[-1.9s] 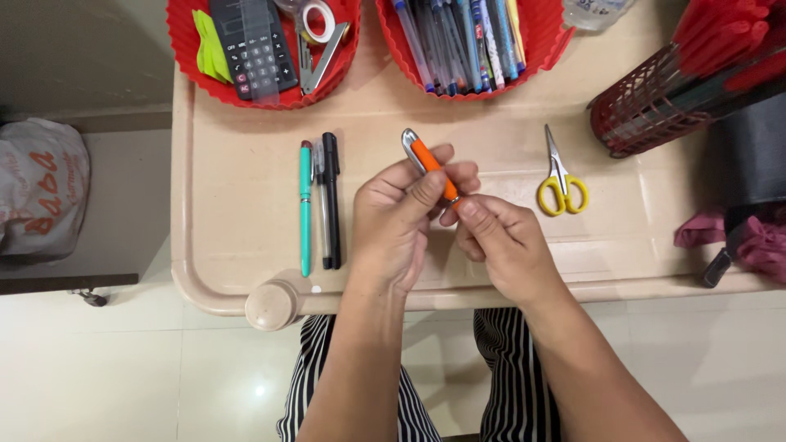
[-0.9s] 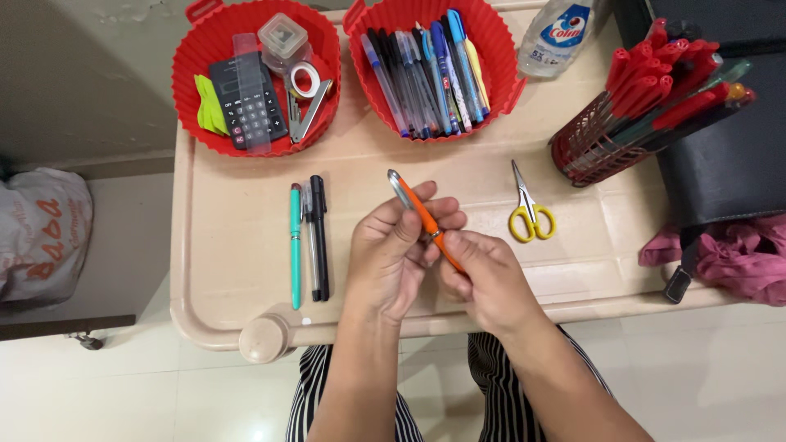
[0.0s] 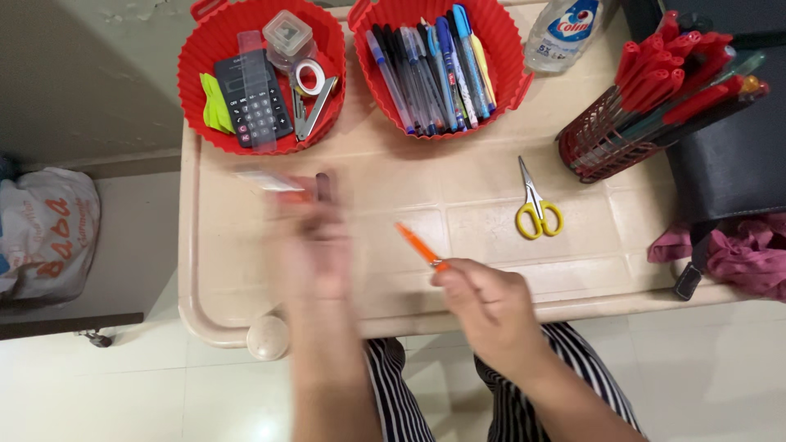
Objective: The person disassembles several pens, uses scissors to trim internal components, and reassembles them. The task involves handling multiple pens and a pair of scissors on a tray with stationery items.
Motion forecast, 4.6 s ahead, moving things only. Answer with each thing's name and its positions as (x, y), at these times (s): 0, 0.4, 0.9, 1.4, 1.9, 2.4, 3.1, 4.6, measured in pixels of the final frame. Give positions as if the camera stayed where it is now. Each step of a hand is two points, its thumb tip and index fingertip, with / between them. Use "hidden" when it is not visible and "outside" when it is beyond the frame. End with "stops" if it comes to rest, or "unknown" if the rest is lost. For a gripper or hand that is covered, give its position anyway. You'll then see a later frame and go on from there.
orange pen barrel: (452, 277) (455, 259) (467, 249) (447, 244) (448, 246) (483, 246) (457, 260) (402, 216)
orange pen cap with metal clip: (280, 187) (374, 211) (371, 197) stops
orange pen tip section: (416, 242) (434, 197) (438, 201) (417, 211) (404, 209) (362, 205) (385, 197) (385, 197)
dark ink refill: hidden hidden hidden hidden hidden (456, 234) (440, 213) (430, 238)
left hand: (313, 191)/(295, 171) (392, 219)/(370, 205) (427, 202)/(442, 199) (424, 211)/(424, 200) (413, 207)/(411, 200) (369, 198)/(370, 197) (445, 215)/(445, 213) (311, 233)/(312, 222)
right hand: (454, 266)/(440, 278) (458, 230)/(440, 230) (473, 219)/(450, 238) (443, 239)/(442, 229) (448, 240)/(455, 233) (480, 244)/(481, 232) (454, 240)/(451, 227) (425, 213)/(447, 182)

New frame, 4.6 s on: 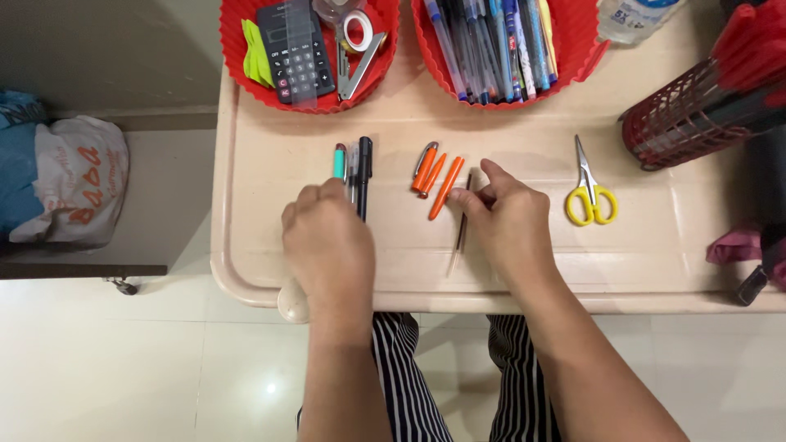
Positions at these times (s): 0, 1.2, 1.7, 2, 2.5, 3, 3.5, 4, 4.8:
dark ink refill: (463, 222) (452, 240) stops
teal pen barrel: hidden (456, 215) (466, 230) (463, 208) (470, 211) (494, 213) (522, 218) (536, 219) (501, 205)
teal pen cap with metal clip: (339, 165) (365, 180) (395, 200) (384, 196) (390, 203) (376, 199) (385, 198) (378, 199) (440, 213)
teal pen tip section: hidden (423, 194) (432, 181) (416, 180) (415, 180) (394, 177) (407, 179) (399, 177) (486, 241)
clear, nearly empty pen refill: hidden hidden hidden hidden hidden (453, 199) (461, 212) (489, 209) (495, 221)
left hand: (338, 207)/(339, 195) (389, 180)/(388, 164) (436, 192)/(437, 176) (420, 179)/(421, 174) (415, 178)/(419, 178) (386, 170)/(395, 167) (402, 172)/(406, 168) (393, 169)/(400, 159) (480, 220)/(486, 198)
right hand: (457, 195)/(484, 163) (446, 220)/(449, 202) (464, 206)/(450, 207) (457, 210)/(459, 199) (458, 211)/(468, 194) (496, 219)/(485, 196) (490, 218)/(496, 202) (508, 227)/(506, 221) (491, 193)/(479, 168)

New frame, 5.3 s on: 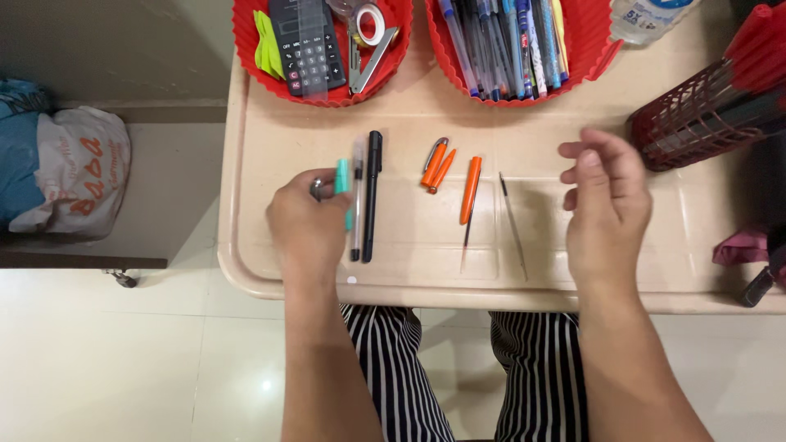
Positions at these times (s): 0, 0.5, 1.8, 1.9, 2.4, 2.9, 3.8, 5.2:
dark ink refill: (467, 230) (467, 230) (474, 204) (474, 202) (472, 199) (494, 198) (527, 186) (501, 199)
teal pen cap with metal clip: (319, 189) (305, 185) (307, 203) stops
clear, nearly empty pen refill: (513, 226) (513, 226) (513, 226) (513, 226) (506, 217) (497, 210) (480, 204) (504, 199)
left hand: (344, 196)/(336, 177) (310, 187)/(286, 179) (460, 216)/(450, 206) (451, 211)/(446, 207) (449, 236)/(451, 226) (487, 223)/(488, 213) (491, 197)/(490, 175) (492, 180)/(498, 162)
right hand: (588, 154)/(584, 136) (596, 156)/(607, 142) (566, 200)/(571, 190) (534, 221)/(537, 213) (506, 218)/(511, 219) (498, 215)/(492, 217) (504, 208)/(507, 196) (498, 231)/(500, 214)

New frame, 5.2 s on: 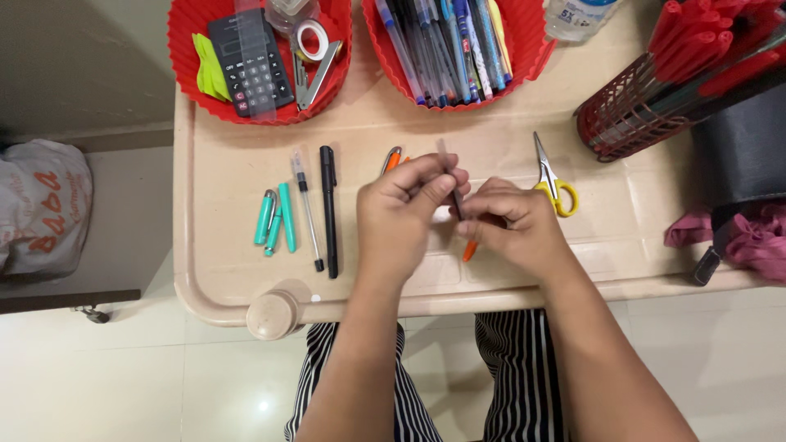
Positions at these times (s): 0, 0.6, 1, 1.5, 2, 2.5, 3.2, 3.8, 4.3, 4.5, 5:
dark ink refill: (456, 196) (448, 198) (444, 194) hidden hidden hidden hidden hidden (454, 218) (452, 218) (450, 256)
clear, nearly empty pen refill: (456, 196) (448, 198) (443, 194) (439, 199) (434, 205) (430, 211) (429, 213) (443, 216) (454, 218) (452, 218) (450, 257)
left hand: (448, 178)/(453, 161) (439, 186)/(443, 163) (436, 177)/(439, 155) (457, 192)/(466, 173) (462, 195)/(466, 178) (467, 197)/(471, 179) (471, 204)/(475, 187) (459, 196)/(461, 178) (453, 191)/(457, 179) (452, 191)/(456, 180) (460, 223)/(467, 218)
right hand: (463, 227)/(463, 211) (464, 238)/(462, 225) (461, 230)/(457, 214) (454, 218)/(457, 203) (455, 217)/(459, 202) (461, 213)/(464, 206) (468, 212)/(467, 205) (456, 232)/(461, 218) (461, 261)/(458, 249) (460, 263)/(458, 247) (559, 196)/(559, 168)

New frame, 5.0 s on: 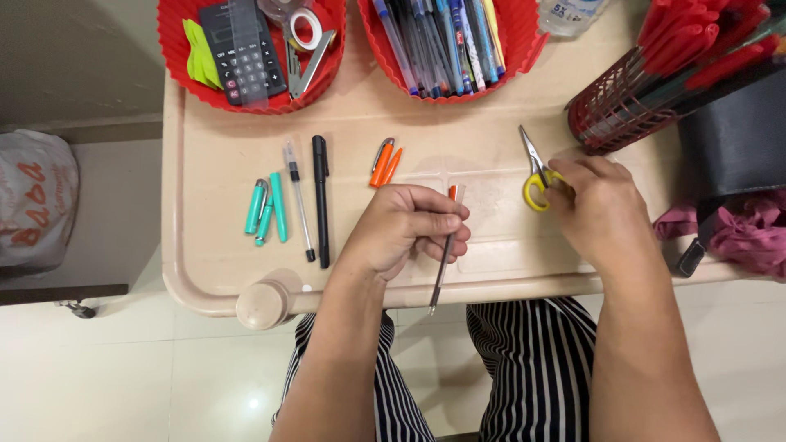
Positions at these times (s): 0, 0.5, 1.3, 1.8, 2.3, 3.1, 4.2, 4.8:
dark ink refill: (446, 250) (441, 253) (433, 203) (434, 198) (434, 239) (438, 269) (440, 250) (444, 256)
clear, nearly empty pen refill: (446, 250) (441, 253) (433, 203) (434, 198) (434, 239) (438, 269) (440, 250) (444, 256)
yellow-handled scissors: (539, 173) (543, 174) (514, 195) (481, 211) (515, 211) (515, 243) (521, 219) (537, 195)
left hand: (456, 218)/(462, 213) (452, 226)/(458, 221) (425, 170)/(430, 162) (425, 168)/(428, 158) (438, 207)/(445, 200) (455, 242)/(464, 238) (463, 231)/(469, 233) (470, 232)/(475, 233)
right hand: (552, 192)/(552, 165) (549, 191)/(545, 174) (478, 219)/(502, 207) (452, 232)/(476, 222) (491, 241)/(499, 207) (530, 264)/(503, 262) (505, 242)/(499, 228) (496, 215)/(510, 198)

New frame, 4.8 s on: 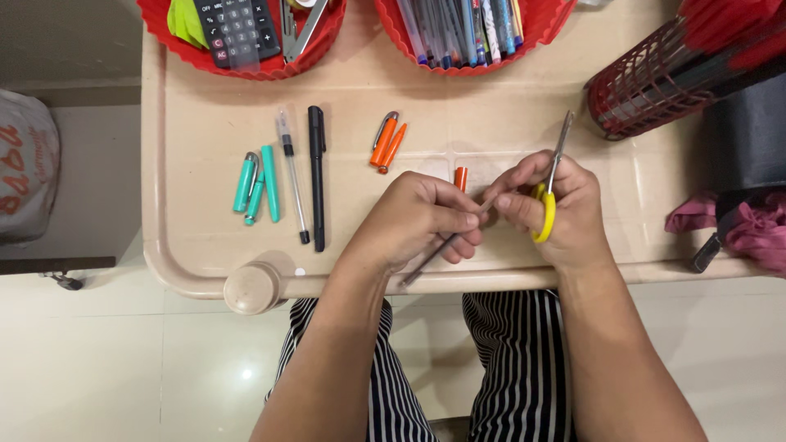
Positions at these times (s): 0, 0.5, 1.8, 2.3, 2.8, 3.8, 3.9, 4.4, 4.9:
dark ink refill: (445, 243) (459, 241) (453, 186) hidden hidden hidden hidden hidden (446, 171)
clear, nearly empty pen refill: (445, 243) (459, 241) (453, 186) hidden hidden (438, 193) (437, 192) (441, 182) (446, 171)
yellow-handled scissors: (551, 182) (546, 178) (520, 200) (494, 197) (494, 198) (497, 196) (497, 196) (496, 196) (568, 170)
left hand: (474, 219)/(478, 220) (480, 214)/(481, 211) (452, 160)/(454, 148) (474, 181)/(479, 169) (466, 181)/(472, 144) (471, 190)/(478, 164) (469, 189)/(477, 163) (467, 188)/(470, 167) (445, 168)/(440, 144)
right hand: (502, 201)/(517, 183) (498, 191)/(520, 178) (471, 219)/(496, 201) (461, 196)/(484, 181) (456, 195)/(476, 175) (459, 198)/(482, 181) (460, 199)/(482, 182) (459, 200)/(481, 183) (517, 168)/(556, 125)

